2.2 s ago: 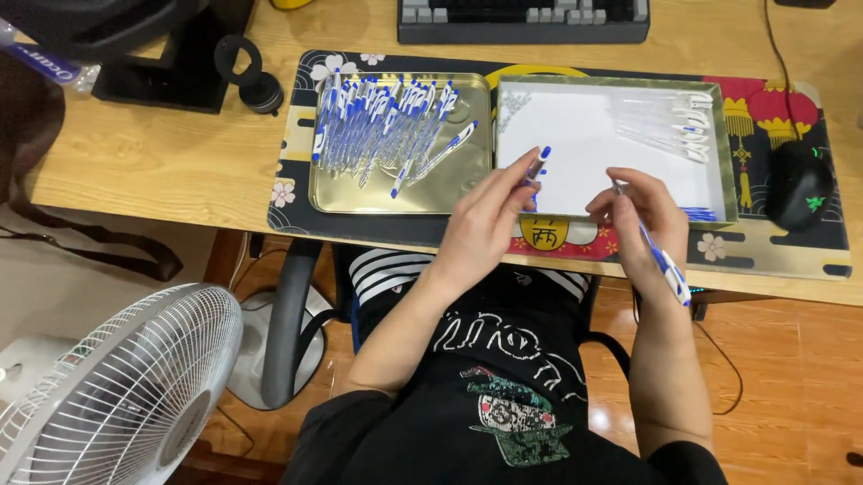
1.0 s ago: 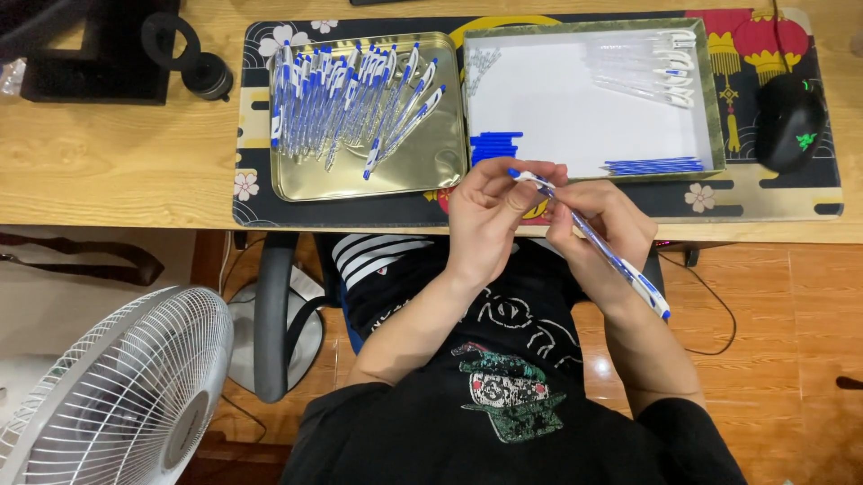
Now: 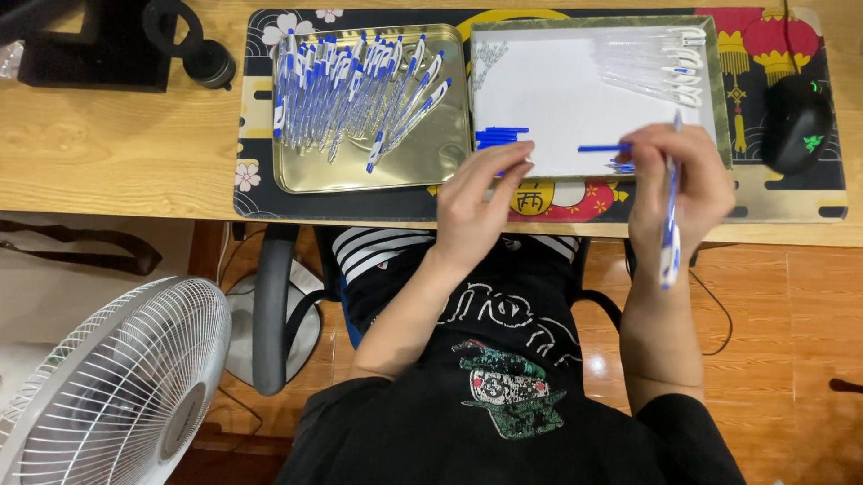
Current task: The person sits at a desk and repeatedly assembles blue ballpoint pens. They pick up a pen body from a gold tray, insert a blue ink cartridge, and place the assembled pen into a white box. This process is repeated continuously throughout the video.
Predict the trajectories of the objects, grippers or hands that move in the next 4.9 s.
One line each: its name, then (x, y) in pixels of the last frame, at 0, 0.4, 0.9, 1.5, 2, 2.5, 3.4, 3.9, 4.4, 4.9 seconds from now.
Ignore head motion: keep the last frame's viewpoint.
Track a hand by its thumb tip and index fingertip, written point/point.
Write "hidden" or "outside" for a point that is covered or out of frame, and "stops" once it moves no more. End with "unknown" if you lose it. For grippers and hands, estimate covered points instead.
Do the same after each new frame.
blue and white ballpoint pen: (672, 202) (549, 139) (557, 134) (539, 135) (565, 131) (553, 139) (638, 170) (659, 124) (678, 82) (587, 82)
clear pen barrel with white clip: (514, 167) (464, 154) (462, 158) (462, 157) (457, 159) (458, 159) (581, 111) hidden hidden hidden
short blue plastic pen insert: (603, 148) (534, 158) (527, 155) stops
thin blue ink cartridge: hidden hidden hidden hidden hidden hidden (553, 160) (568, 136) (556, 125) (474, 120)
left hand: (526, 171)/(528, 153) (484, 146)/(483, 131) (485, 146)/(481, 132) (485, 145)/(481, 131) (480, 145)/(475, 131) (482, 146)/(475, 131) (545, 185)/(546, 181) (539, 185)/(541, 180) (528, 176)/(530, 170) (459, 173)/(459, 169)
right hand: (645, 137)/(635, 142) (525, 131)/(531, 128) (524, 117)/(522, 121) (501, 109)/(499, 104) (536, 99)/(530, 95) (519, 120)/(515, 119) (582, 107)/(580, 104) unknown

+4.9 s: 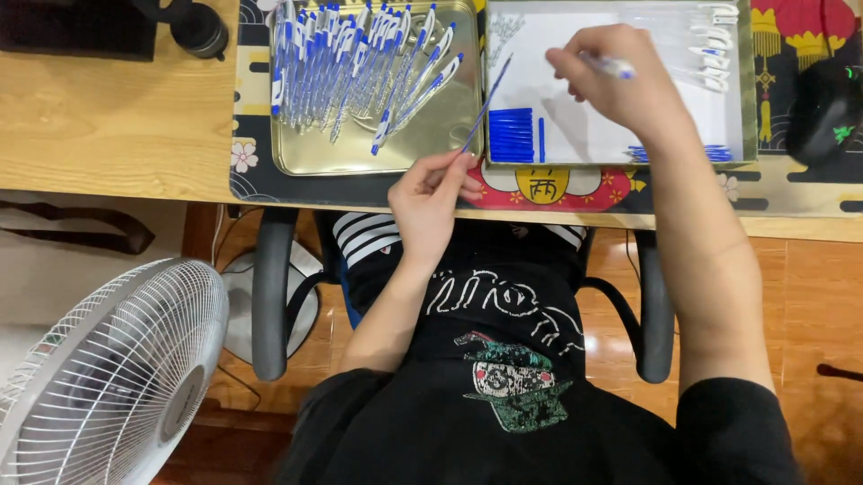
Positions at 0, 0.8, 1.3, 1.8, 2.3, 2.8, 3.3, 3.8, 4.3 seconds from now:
blue and white ballpoint pen: (610, 65) (705, 151) (707, 174) (703, 159) (698, 169) (697, 182) (674, 217) (625, 236) (573, 222)
thin blue ink cartridge: (487, 105) (682, 108) (669, 149) (667, 146) hidden hidden hidden hidden hidden
clear pen barrel with white clip: (422, 75) (422, 75) (422, 75) (432, 73) (430, 92) (436, 85) (496, 85) (506, 130) (505, 134)
left hand: (469, 163)/(468, 157) (502, 154)/(509, 130) (446, 90)/(453, 86) (422, 95)/(413, 89) (433, 107)/(421, 92) (431, 100)/(428, 101) (492, 125)/(495, 100) (493, 126)/(512, 85) (479, 134)/(493, 100)
right hand: (555, 48)/(561, 76) (649, 103)/(649, 92) (724, 142)/(682, 139) (678, 136)/(672, 122) (660, 142)/(654, 130) (654, 152)/(643, 138) (589, 188)/(575, 179) (552, 185)/(530, 174) (518, 159)/(519, 149)

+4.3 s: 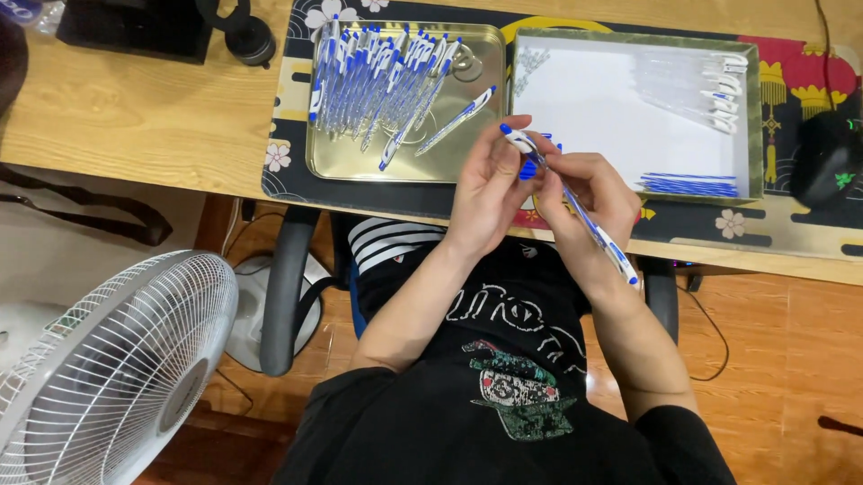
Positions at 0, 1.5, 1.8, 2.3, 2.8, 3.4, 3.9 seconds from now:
blue and white ballpoint pen: (596, 232) (614, 166) (588, 167) (600, 199) (812, 154) (697, 142) (689, 168)
clear pen barrel with white clip: (531, 151) (516, 166) (504, 166) (560, 148) (758, 55) (681, 119) hidden
short blue plastic pen insert: hidden (589, 168) (561, 167) (564, 166) stops
thin blue ink cartridge: hidden hidden hidden hidden (581, 154) (516, 129) (564, 146)
left hand: (512, 146)/(526, 117) (522, 167)/(536, 145) (524, 170)/(524, 148) (499, 150)/(495, 136) (540, 189)/(548, 177) (495, 170)/(502, 161) (522, 181)/(529, 170)
right hand: (547, 170)/(549, 162) (584, 142)/(587, 134) (561, 144)/(564, 140) (551, 153)/(550, 141) (770, 46)/(764, 45) (707, 119)/(693, 116) (640, 124)/(630, 114)

